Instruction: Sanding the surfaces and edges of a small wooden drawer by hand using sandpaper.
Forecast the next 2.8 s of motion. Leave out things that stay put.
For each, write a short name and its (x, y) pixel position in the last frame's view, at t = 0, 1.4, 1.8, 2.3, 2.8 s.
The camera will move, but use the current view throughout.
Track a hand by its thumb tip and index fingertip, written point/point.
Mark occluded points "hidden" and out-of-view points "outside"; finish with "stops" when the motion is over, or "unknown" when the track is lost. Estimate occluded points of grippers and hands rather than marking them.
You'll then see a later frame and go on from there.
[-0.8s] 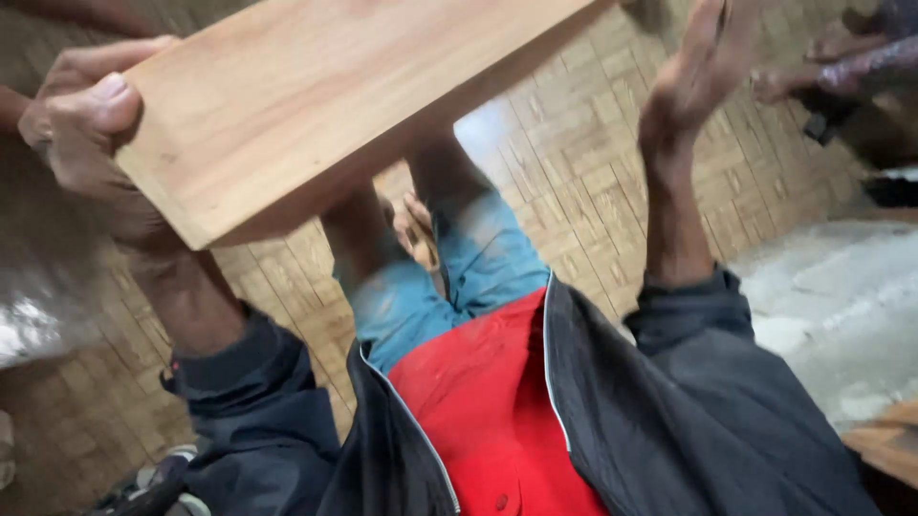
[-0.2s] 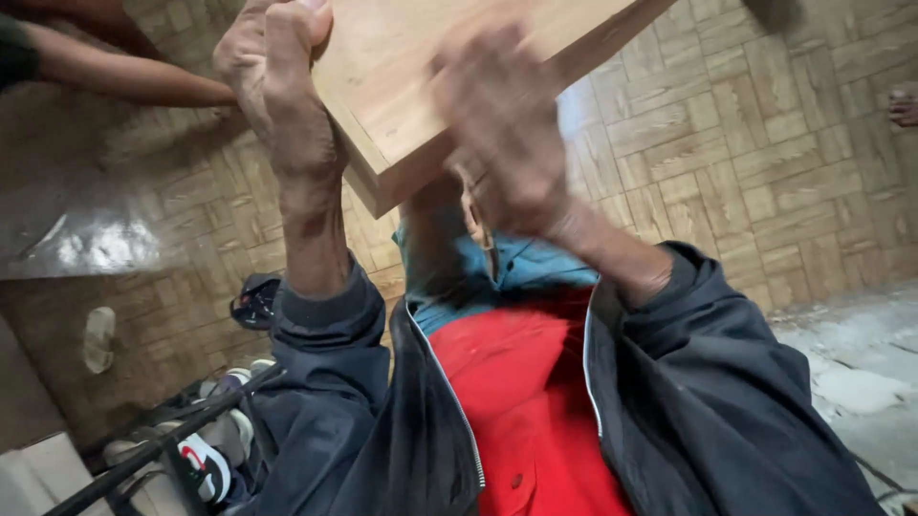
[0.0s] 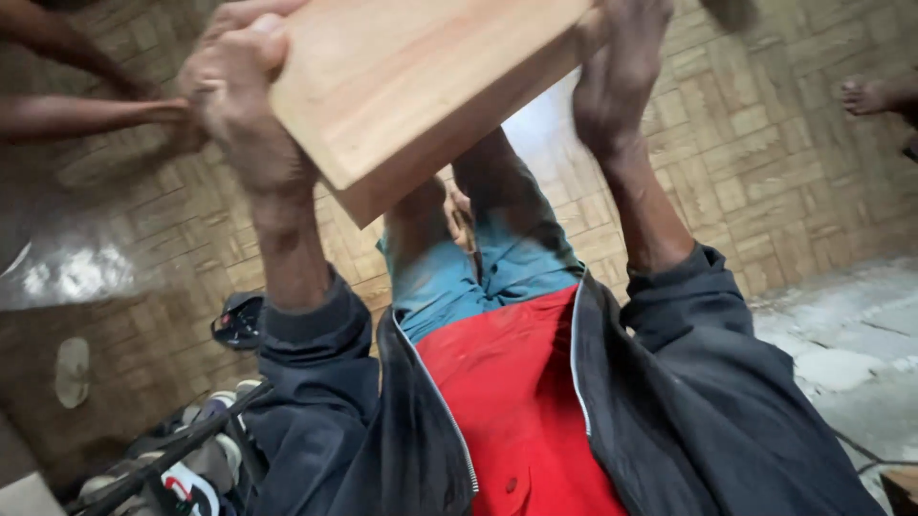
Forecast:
small wooden drawer: (438, 72) (447, 68) (448, 72) (468, 54) (470, 47)
left hand: (278, 30)/(305, 23) (233, 67)/(281, 57) (242, 78)/(284, 62) (246, 81)/(292, 64) (247, 74)/(296, 59)
right hand: (593, 20)/(586, 2) (722, 18)/outside (680, 19)/(673, 29) (493, 142)/(479, 93) (369, 223)/(323, 183)

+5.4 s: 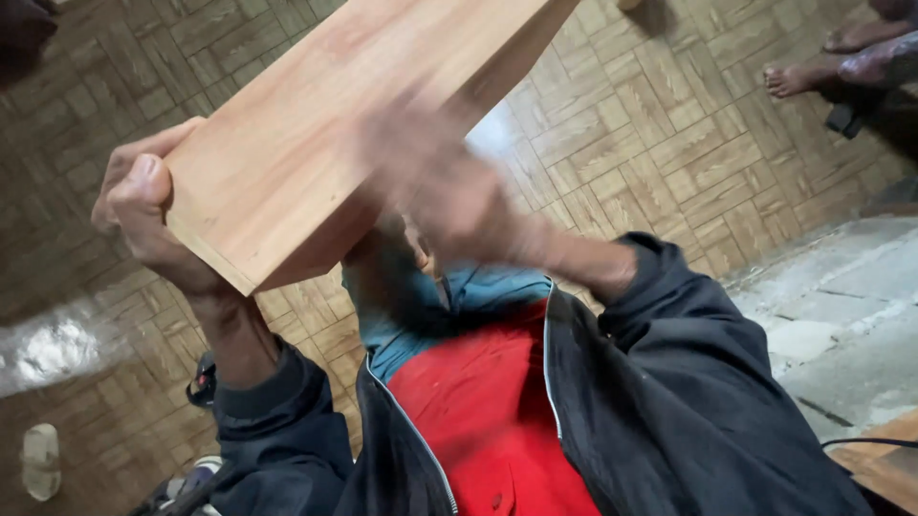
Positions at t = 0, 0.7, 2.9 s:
small wooden drawer: (366, 122) (371, 138) (422, 151)
left hand: (157, 182)/(206, 149) (176, 206)/(235, 172) (120, 225)/(202, 243)
right hand: (401, 191)/(378, 176) (440, 35)/(439, 25) outside

